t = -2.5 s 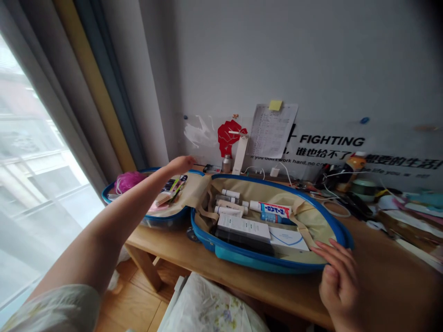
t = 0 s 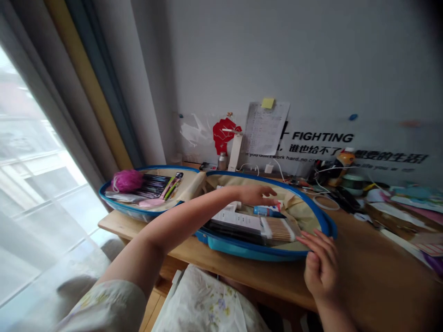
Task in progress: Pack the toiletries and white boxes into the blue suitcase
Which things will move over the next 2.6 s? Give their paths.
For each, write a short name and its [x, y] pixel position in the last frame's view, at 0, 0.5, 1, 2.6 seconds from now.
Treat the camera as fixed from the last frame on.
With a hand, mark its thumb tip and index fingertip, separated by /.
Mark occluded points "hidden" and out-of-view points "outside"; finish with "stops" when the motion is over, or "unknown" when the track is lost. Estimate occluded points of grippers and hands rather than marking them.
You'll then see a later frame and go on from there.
left hand: [276, 206]/[274, 197] [168, 180]/[173, 178] unknown

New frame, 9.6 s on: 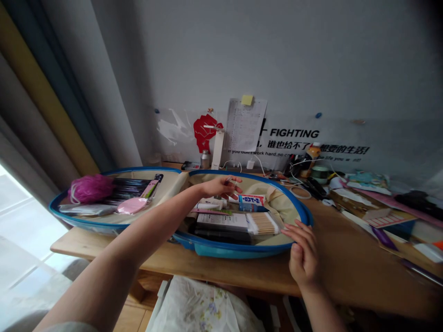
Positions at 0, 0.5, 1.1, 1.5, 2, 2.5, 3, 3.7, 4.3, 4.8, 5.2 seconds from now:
left hand: [238, 190]/[240, 183] [239, 188]/[237, 187] [240, 193]/[237, 200] [236, 208]/[232, 209] [234, 208]/[229, 211] [236, 196]/[233, 199] [240, 181]/[236, 181] [238, 206]/[241, 206] [237, 210]/[238, 209] [236, 181]/[235, 183] [154, 163]/[160, 165]

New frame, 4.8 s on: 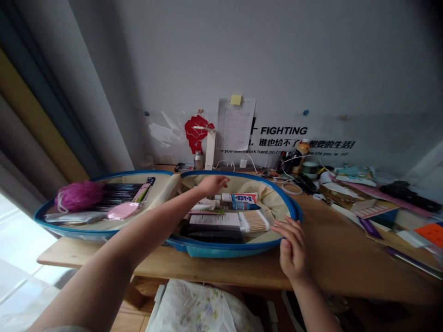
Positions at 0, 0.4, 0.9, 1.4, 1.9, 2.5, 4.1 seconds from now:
pink and green sachet: [141, 193] [141, 193] [141, 193] [141, 185] [142, 178] [213, 214] [201, 219]
left hand: [228, 181]/[228, 183] [144, 167]/[151, 168] [142, 195]/[132, 200] unknown

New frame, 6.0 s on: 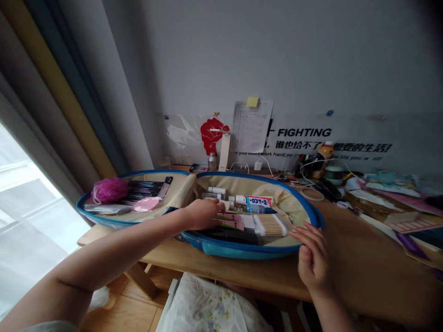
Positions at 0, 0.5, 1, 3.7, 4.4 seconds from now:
pink and green sachet: [227, 222] [236, 225] stops
round pink compact: [147, 204] [147, 206] [153, 195] [216, 225] [216, 225]
magenta bath pouf: [109, 190] [109, 190] [109, 190] hidden [279, 199]
left hand: [219, 221]/[222, 212] [136, 212]/[150, 198] [145, 198]/[153, 193] unknown

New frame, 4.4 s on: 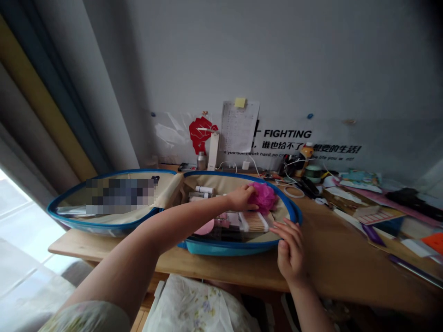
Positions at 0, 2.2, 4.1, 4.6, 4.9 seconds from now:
white plastic packet: hidden [203, 172] [230, 203] stops
toothbrush multipack: [125, 192] [125, 192] hidden [132, 175] [185, 188]
left hand: [256, 208]/[256, 195] [202, 170]/[200, 172] unknown

